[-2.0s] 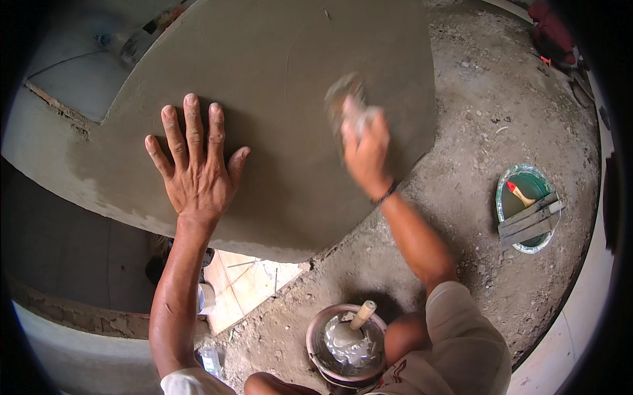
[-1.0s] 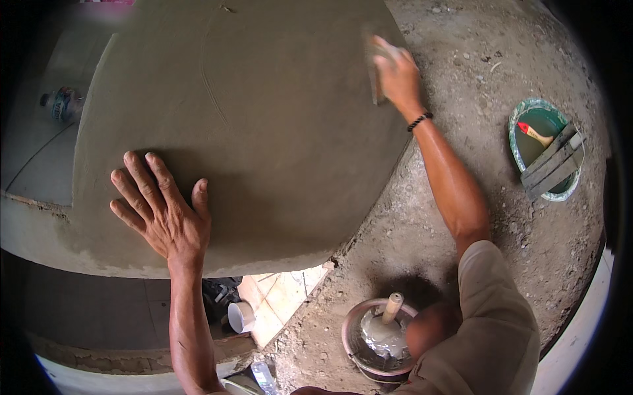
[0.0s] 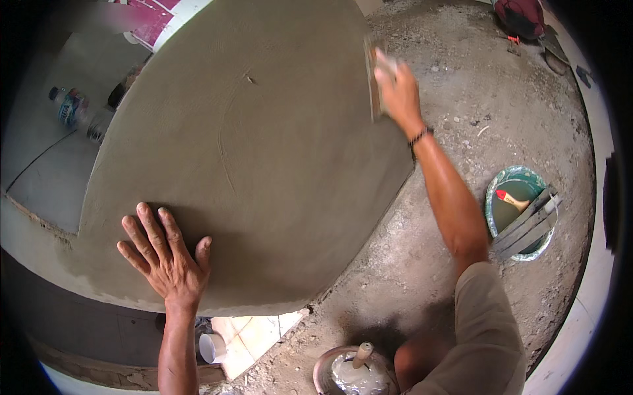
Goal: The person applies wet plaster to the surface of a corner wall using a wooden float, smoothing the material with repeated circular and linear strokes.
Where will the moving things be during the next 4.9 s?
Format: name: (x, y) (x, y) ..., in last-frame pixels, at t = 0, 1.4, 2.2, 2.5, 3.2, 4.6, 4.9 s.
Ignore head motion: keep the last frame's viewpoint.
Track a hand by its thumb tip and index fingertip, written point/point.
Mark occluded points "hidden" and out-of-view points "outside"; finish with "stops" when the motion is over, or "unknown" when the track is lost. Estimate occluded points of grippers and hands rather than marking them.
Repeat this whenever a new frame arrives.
wooden plastering float: (378, 79) (353, 159) (236, 251) (213, 132) (325, 112) (361, 205) (260, 219)
left hand: (207, 237)/(161, 205) (222, 225)/(181, 190) (200, 244)/(155, 214) (185, 248)/(132, 224) (243, 232)/(214, 193) (228, 275)/(195, 245) (217, 226)/(179, 191)
right hand: (380, 77)/(380, 58) (346, 160)/(341, 140) (246, 253)/(227, 244) (239, 159)/(211, 135) (328, 122)/(318, 94) (355, 208)/(362, 190) (278, 233)/(264, 215)

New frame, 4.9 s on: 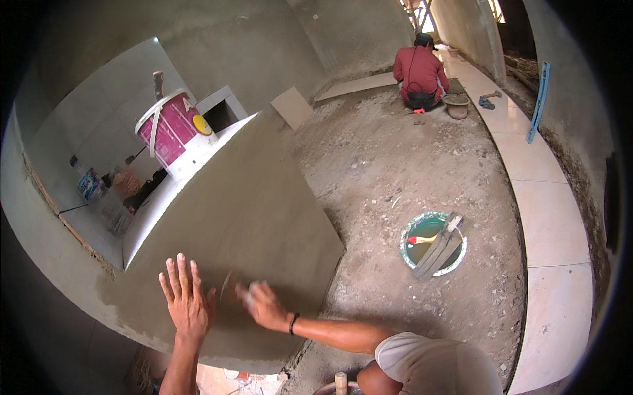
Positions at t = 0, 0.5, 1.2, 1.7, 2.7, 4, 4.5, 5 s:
wooden plastering float: (235, 292) (297, 218) (266, 205) (276, 237) (270, 309) (273, 268) (312, 259) (308, 246)
left hand: (210, 291)/(191, 261) (236, 283)/(223, 252) (235, 284)/(222, 252) (181, 303)/(152, 277) (192, 294)/(161, 267) (180, 299)/(150, 275) (177, 300)/(145, 276) unknown
right hand: (248, 302)/(238, 288) (295, 212)/(299, 200) (267, 207)/(267, 191) (276, 238)/(277, 224) (269, 313)/(258, 302) (274, 277)/(269, 264) (304, 262)/(306, 250) (301, 247)/(301, 234)

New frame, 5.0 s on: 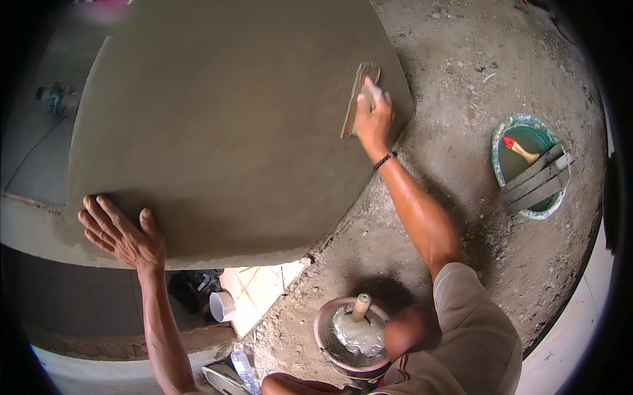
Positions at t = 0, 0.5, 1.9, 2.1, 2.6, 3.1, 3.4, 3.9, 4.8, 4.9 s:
wooden plastering float: (362, 101) (366, 64) outside outside outside outside outside (130, 168) (231, 80) (204, 149)
right hand: (351, 100)/(352, 80) (368, 47)/(374, 35) outside outside outside outside outside (155, 168)/(121, 171) (226, 81)/(211, 51) (206, 156)/(186, 135)

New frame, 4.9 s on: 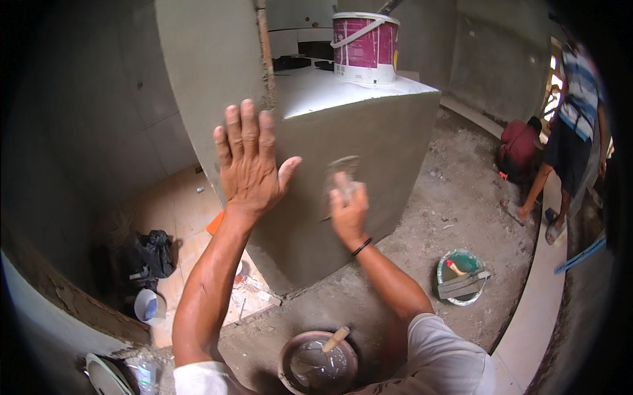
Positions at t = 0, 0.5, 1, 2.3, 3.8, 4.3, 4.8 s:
wooden plastering float: (341, 185) (333, 166) (302, 141) (331, 143) (366, 126) (409, 123) (424, 130)
left hand: (293, 158)/(264, 111) (288, 177)/(259, 123) (165, 282)/(116, 265) (152, 284)/(108, 278) (277, 233)/(241, 198) (295, 145)/(281, 102) (289, 145)/(264, 101)
right hand: (335, 188)/(339, 170) (328, 170)/(332, 148) (304, 151)/(303, 127) (330, 130)/(337, 106) (354, 127)/(359, 104) (404, 118)/(406, 110) (418, 125)/(426, 112)

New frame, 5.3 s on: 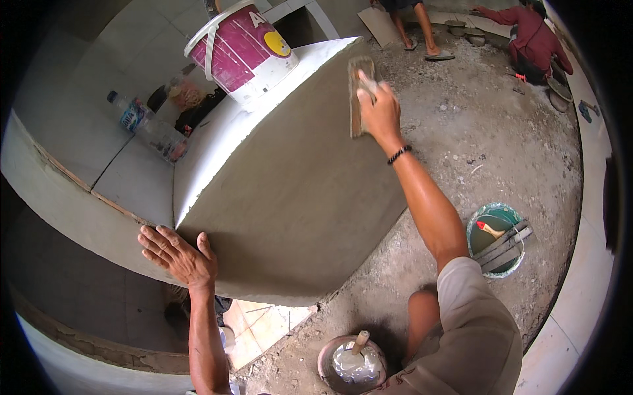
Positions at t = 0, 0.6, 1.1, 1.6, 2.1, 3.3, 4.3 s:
wooden plastering float: (362, 96) (353, 100) (360, 60) (377, 58) (383, 120) (348, 217) (281, 171)
right hand: (359, 93)/(358, 74) (356, 95)/(351, 75) (362, 60)/(357, 42) (373, 51)/(372, 33) (386, 111)/(388, 96) (349, 215)/(346, 201) (290, 167)/(283, 150)

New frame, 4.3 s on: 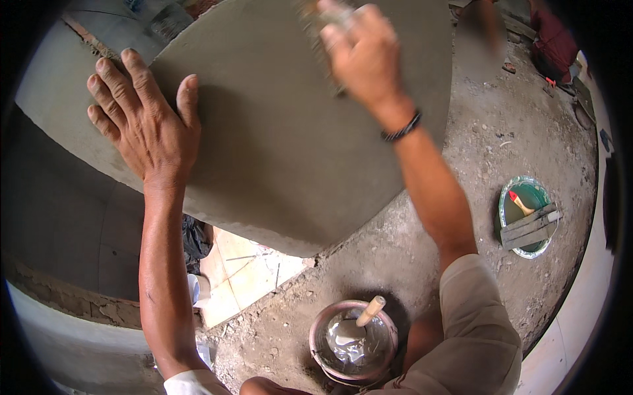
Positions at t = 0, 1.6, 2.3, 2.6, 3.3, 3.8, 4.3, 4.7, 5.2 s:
wooden plastering float: (328, 41) (371, 121) (409, 66) (406, 149) (423, 123) (365, 109) (357, 34) (414, 119) (359, 137)
left hand: (201, 75)/(136, 45) (188, 77)/(120, 51) (186, 80)/(119, 50) (178, 81)/(120, 55) (188, 74)/(132, 46) (185, 80)/(127, 53) (190, 81)/(130, 52) (200, 71)/(140, 42) unknown
right hand: (342, 37)/(338, 15) (375, 138)/(380, 116) (402, 60)/(404, 45) (406, 148)/(411, 133) (423, 126)/(424, 109) (368, 126)/(363, 105) (367, 12)/outside (417, 112)/(422, 99) (360, 149)/(354, 133)

